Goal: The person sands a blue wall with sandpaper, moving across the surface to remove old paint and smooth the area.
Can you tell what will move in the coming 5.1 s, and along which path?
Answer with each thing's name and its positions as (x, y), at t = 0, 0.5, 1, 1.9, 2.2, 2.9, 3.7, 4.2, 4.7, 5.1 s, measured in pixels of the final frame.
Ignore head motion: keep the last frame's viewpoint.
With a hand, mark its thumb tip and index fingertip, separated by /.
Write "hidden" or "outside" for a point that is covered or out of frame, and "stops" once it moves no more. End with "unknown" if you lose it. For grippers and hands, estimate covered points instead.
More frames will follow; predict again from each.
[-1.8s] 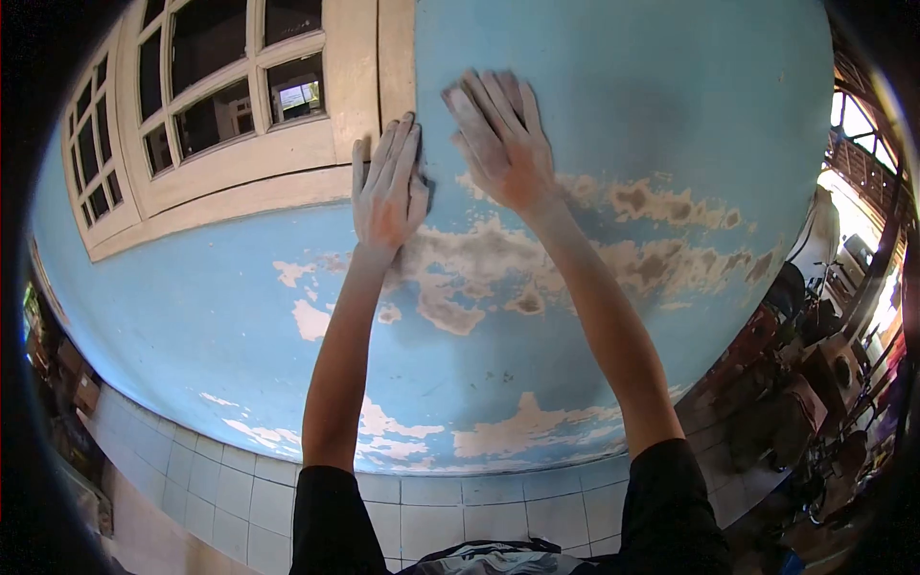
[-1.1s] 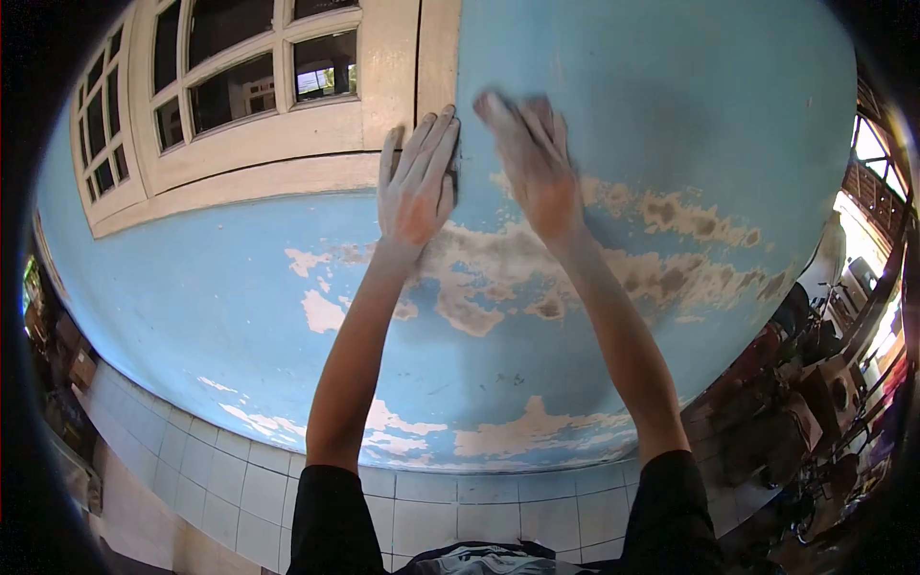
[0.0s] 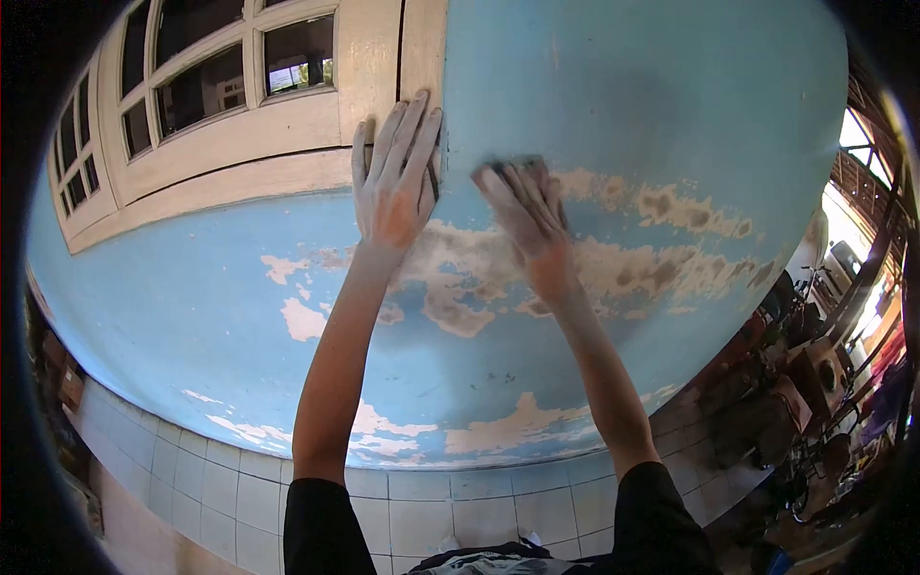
folded sandpaper sheet: (513, 180) (564, 103) (600, 100) (609, 122) (611, 115) (625, 133) (687, 172) (677, 214) (658, 212) (626, 202)
left hand: (418, 158)/(437, 112) (427, 155)/(441, 114) (435, 167)/(460, 119) (491, 164)/(511, 128) (493, 168)/(509, 135) (490, 168)/(504, 133) (490, 165)/(504, 135) (493, 167)/(505, 135) (494, 169)/(503, 138) (490, 171)/(501, 144)
right hand: (503, 203)/(487, 167) (547, 132)/(546, 91) (591, 145)/(586, 104) (584, 155)/(602, 113) (596, 158)/(606, 116) (616, 165)/(620, 130) (673, 195)/(688, 162) (664, 233)/(677, 202) (642, 227)/(653, 192) (617, 225)/(623, 192)

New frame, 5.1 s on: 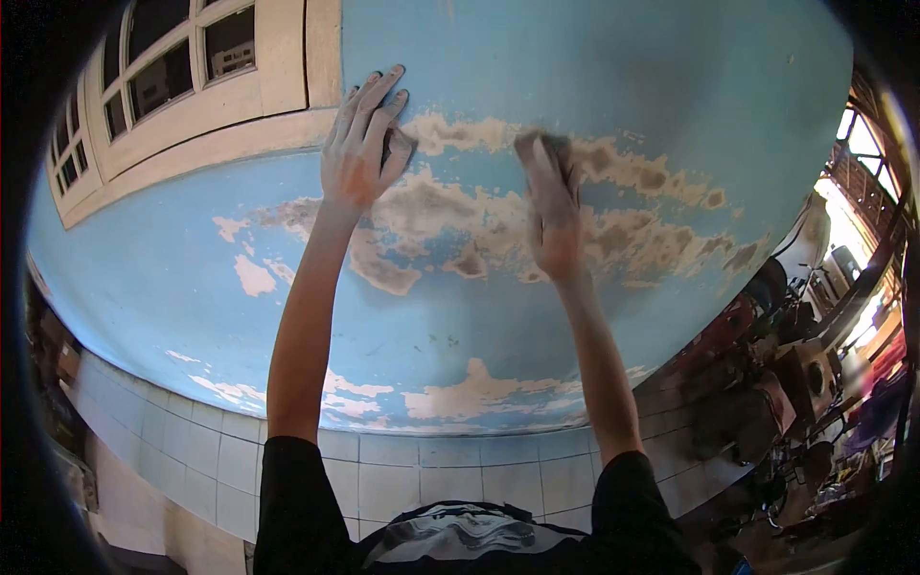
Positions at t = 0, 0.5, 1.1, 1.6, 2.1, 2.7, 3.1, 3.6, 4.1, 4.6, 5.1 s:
folded sandpaper sheet: (545, 152) (626, 144) (634, 159) (644, 147) (638, 171) (631, 173) (638, 161) (635, 172) (639, 161) (613, 179) (647, 200)
left hand: (389, 125)/(399, 99) (393, 125)/(400, 100) (452, 136)/(464, 109) (452, 137)/(464, 111) (449, 135)/(460, 118) (450, 133)/(457, 124) stops
right hand: (538, 179)/(539, 140) (595, 164)/(620, 124) (615, 178)/(625, 142) (626, 173)/(627, 126) (615, 184)/(611, 153) (609, 194)/(607, 153) (616, 180)/(616, 137) (600, 189)/(612, 150) (610, 176)/(618, 137) (592, 201)/(588, 167) (606, 206)/(624, 191)

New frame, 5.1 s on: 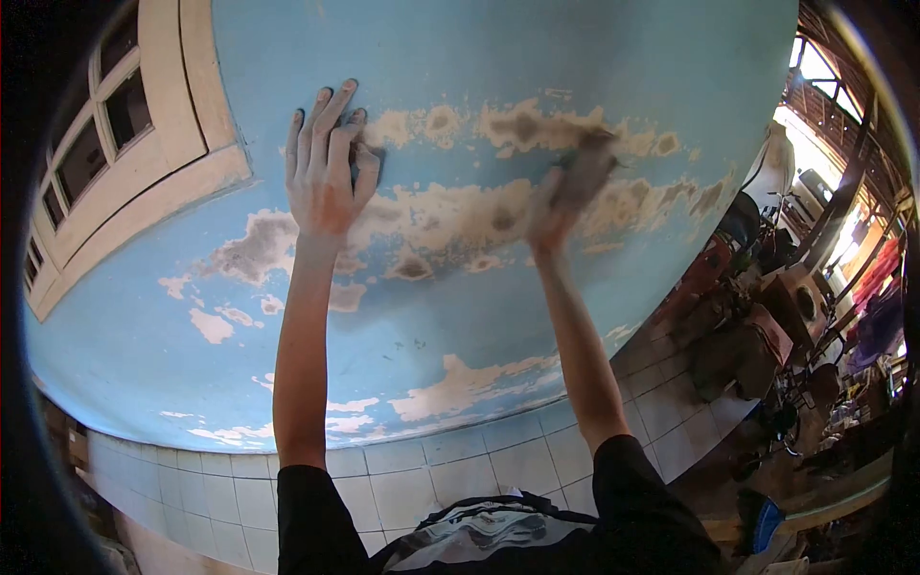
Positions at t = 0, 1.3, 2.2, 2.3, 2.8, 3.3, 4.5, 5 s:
folded sandpaper sheet: (591, 158) (628, 181) (431, 284) (450, 283) (333, 296) (242, 325) (264, 331) (260, 318)
left hand: (352, 140)/(358, 132) (314, 192)/(323, 164) (241, 321)/(237, 291) (228, 315)/(224, 286) (186, 299)/(184, 277) (167, 291)/(166, 274) (154, 289)/(158, 277) (165, 291)/(166, 274)
right hand: (547, 174)/(564, 153) (588, 181)/(617, 174) (404, 294)/(430, 271) (409, 287)/(442, 266) (315, 318)/(323, 295) (234, 343)/(235, 315) (264, 347)/(250, 315) (250, 334)/(256, 312)

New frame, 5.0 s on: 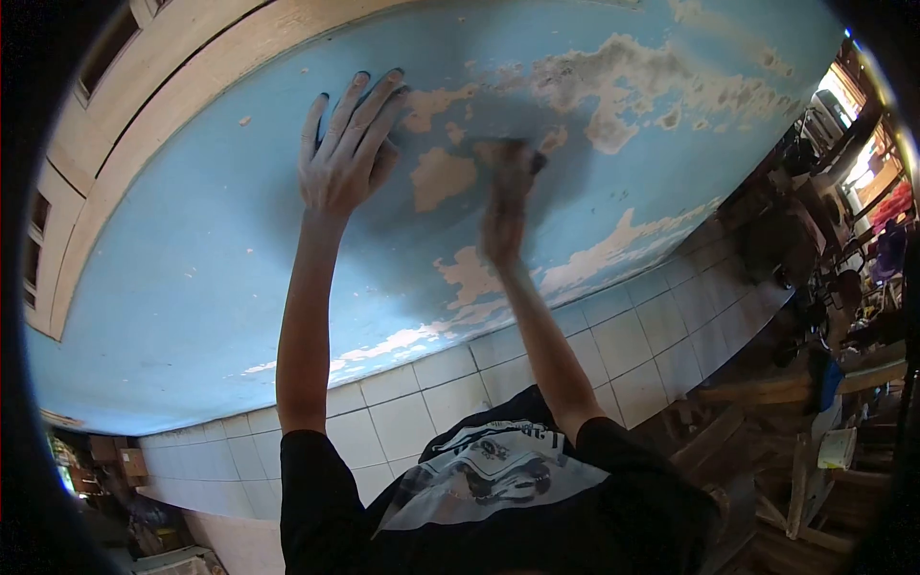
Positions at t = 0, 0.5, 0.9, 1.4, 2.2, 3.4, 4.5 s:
folded sandpaper sheet: (517, 161) (571, 159) (562, 164) (574, 174) (549, 163) (545, 159) (550, 156)
left hand: (372, 130)/(402, 93) (380, 136)/(410, 99) (375, 132)/(406, 100) (425, 127)/(455, 102) (428, 122)/(453, 104) (427, 126)/(448, 113) (427, 124)/(446, 111)
right hand: (491, 185)/(512, 154) (546, 167)/(575, 159) (540, 183)/(580, 157) (560, 189)/(572, 155) (545, 193)/(554, 148) (503, 162)/(542, 139) (515, 164)/(547, 139)

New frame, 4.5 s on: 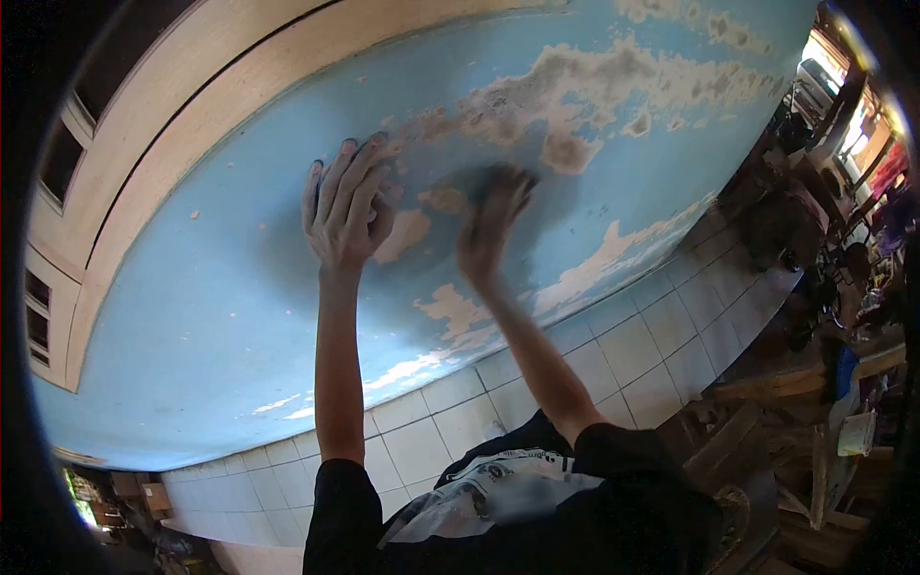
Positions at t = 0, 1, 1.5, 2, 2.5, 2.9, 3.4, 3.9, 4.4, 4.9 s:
folded sandpaper sheet: (507, 188) (457, 208) (486, 191) (399, 191) (509, 182) (471, 198) (416, 197) (498, 192) (409, 214) (447, 203)
left hand: (365, 185)/(379, 169) (463, 209)/(428, 191) (510, 185)/(472, 175) (450, 178)/(403, 177) (534, 183)/(500, 170) (499, 198)/(460, 192) (443, 186)/(398, 184) (527, 202)/(503, 182) (431, 210)/(387, 213) (470, 207)/(436, 198)
right hand: (472, 202)/(502, 171) (544, 193)/(518, 187) (534, 123)/(504, 111) (513, 125)/(474, 113) (512, 124)/(473, 112) (522, 123)/(484, 113) (514, 117)/(482, 105) (511, 120)/(478, 106) (510, 131)/(468, 106) (519, 133)/(474, 111)

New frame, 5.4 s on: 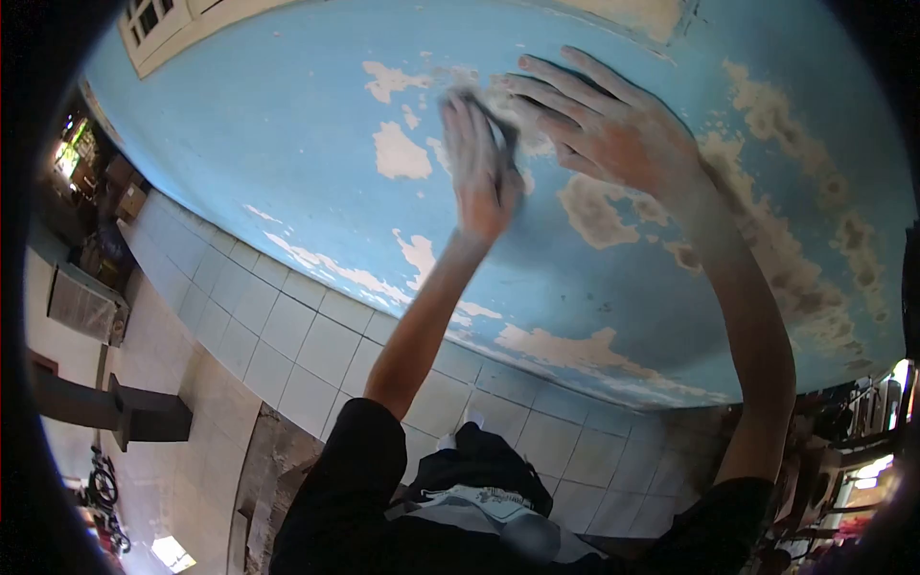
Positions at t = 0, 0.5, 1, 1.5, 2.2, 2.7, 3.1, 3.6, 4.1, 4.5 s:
folded sandpaper sheet: (473, 119) (511, 174) (481, 123) (528, 173) (549, 180) (523, 210) (559, 223) (571, 188) (534, 202) (515, 253)
left hand: (497, 161)/(475, 115) (526, 209)/(526, 169) (513, 162)/(495, 121) (543, 199)/(536, 158) (557, 217)/(564, 183) (541, 226)/(538, 192) (566, 248)/(570, 214) (563, 229)/(576, 194) (547, 221)/(551, 187) (526, 275)/(523, 243)
right hand: (554, 159)/(519, 103) (558, 128)/(528, 96) (611, 176)/(585, 120) (615, 182)/(589, 124) (626, 169)/(597, 112) (617, 175)/(594, 112) (616, 176)/(595, 113) (624, 169)/(597, 110) (621, 166)/(596, 104) (620, 174)/(601, 111)

